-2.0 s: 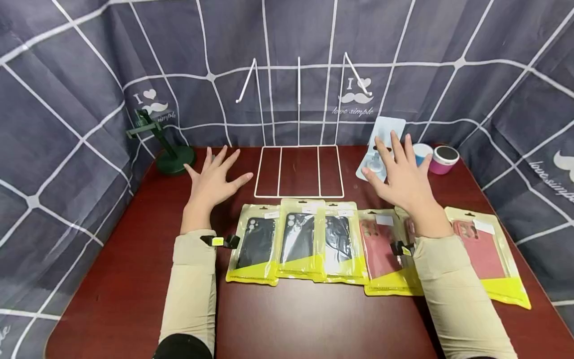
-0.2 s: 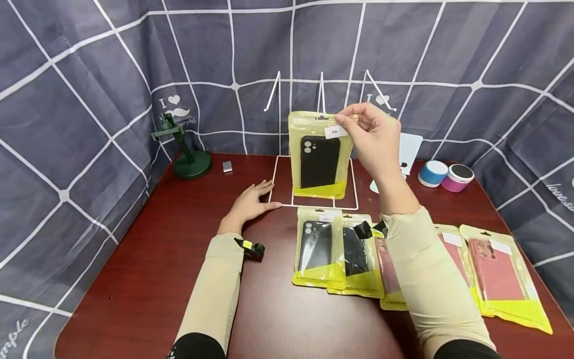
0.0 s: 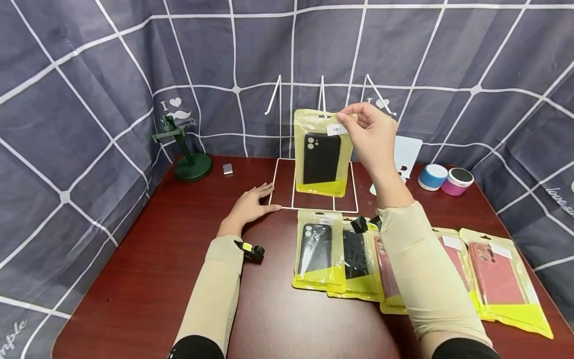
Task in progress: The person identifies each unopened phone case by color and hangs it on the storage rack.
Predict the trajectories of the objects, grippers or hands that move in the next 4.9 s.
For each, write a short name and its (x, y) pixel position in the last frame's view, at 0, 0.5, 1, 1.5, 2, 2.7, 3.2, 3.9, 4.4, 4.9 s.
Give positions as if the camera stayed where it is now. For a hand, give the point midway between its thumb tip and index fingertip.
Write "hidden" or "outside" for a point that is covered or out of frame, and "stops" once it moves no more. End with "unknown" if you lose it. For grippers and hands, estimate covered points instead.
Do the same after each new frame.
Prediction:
black phone case in yellow pouch: (322, 155) (323, 122) (324, 124) (324, 124) (324, 124) (324, 124) (324, 124) (324, 124) (324, 124) hidden
black phone case in yellow pouch: (318, 249) (318, 249) (318, 249) (312, 248) (316, 237) (333, 180) (321, 156) (315, 140) (319, 139) (322, 136)
right hand: (342, 113) (344, 92) (334, 201) (334, 220) (339, 203) (360, 146) (346, 120) (330, 129) (334, 129) (367, 133)

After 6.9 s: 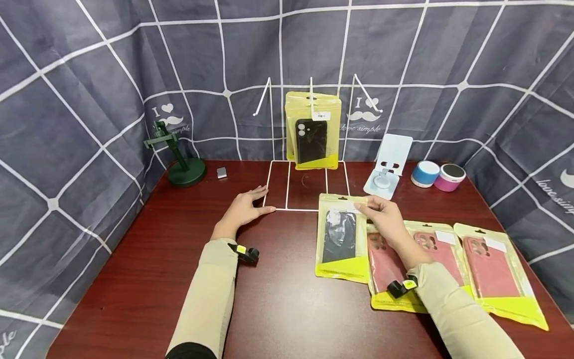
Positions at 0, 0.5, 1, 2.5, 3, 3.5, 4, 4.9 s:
black phone case in yellow pouch: (342, 237) (340, 230) (321, 191) (311, 146) (309, 147) (313, 145) stops
right hand: (360, 206) (362, 196) (346, 159) (335, 120) (334, 120) (339, 119) (351, 125) (400, 228)

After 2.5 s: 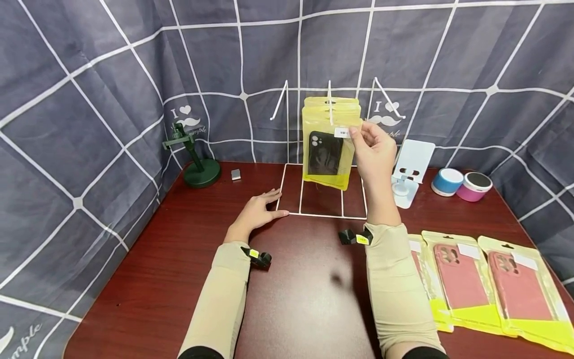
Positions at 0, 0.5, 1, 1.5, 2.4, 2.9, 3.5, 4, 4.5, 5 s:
pink phone case in yellow pouch: (419, 277) (419, 277) (419, 277) (419, 277) (419, 277) (415, 282) (411, 272) (408, 264) (411, 247) (397, 207)
right hand: (354, 125) (353, 125) (359, 124) (372, 130) (419, 238) (417, 240) (419, 228) (423, 225) (435, 209) (426, 171)

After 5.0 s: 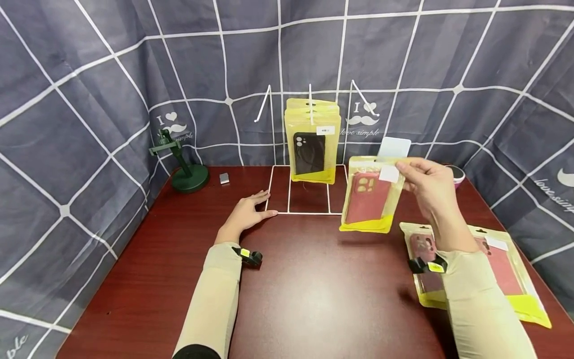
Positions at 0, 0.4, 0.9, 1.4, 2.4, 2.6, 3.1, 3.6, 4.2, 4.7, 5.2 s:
pink phone case in yellow pouch: (370, 195) (366, 175) (369, 156) (366, 142) (363, 137) stops
pink phone case in yellow pouch: (428, 265) (428, 265) (428, 265) (428, 265) (428, 265) (428, 265) (428, 265) (435, 265) (424, 269) (416, 268) (413, 263)
right hand: (400, 165) (399, 141) (406, 121) (397, 113) (406, 114) (410, 124) (412, 180) (432, 231) (426, 232) (423, 233) (418, 226)

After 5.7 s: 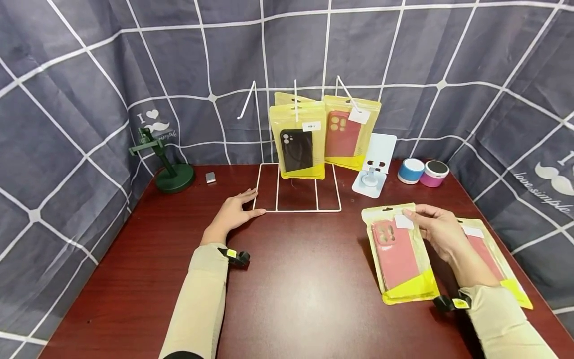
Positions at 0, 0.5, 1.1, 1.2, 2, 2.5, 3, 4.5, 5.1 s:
pink phone case in yellow pouch: (398, 253) (377, 209) (349, 158) (354, 154) (348, 141) stops
pink phone case in yellow pouch: (485, 256) (485, 256) (485, 256) (485, 256) (485, 256) (485, 256) (485, 256) hidden (428, 233)
right hand: (408, 212) (401, 171) (382, 119) (388, 115) (379, 112) stops

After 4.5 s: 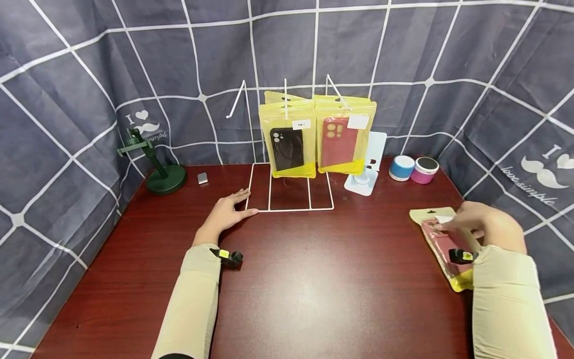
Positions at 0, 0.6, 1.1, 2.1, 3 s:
pink phone case in yellow pouch: hidden (419, 230) (412, 213) (366, 160) (351, 152)

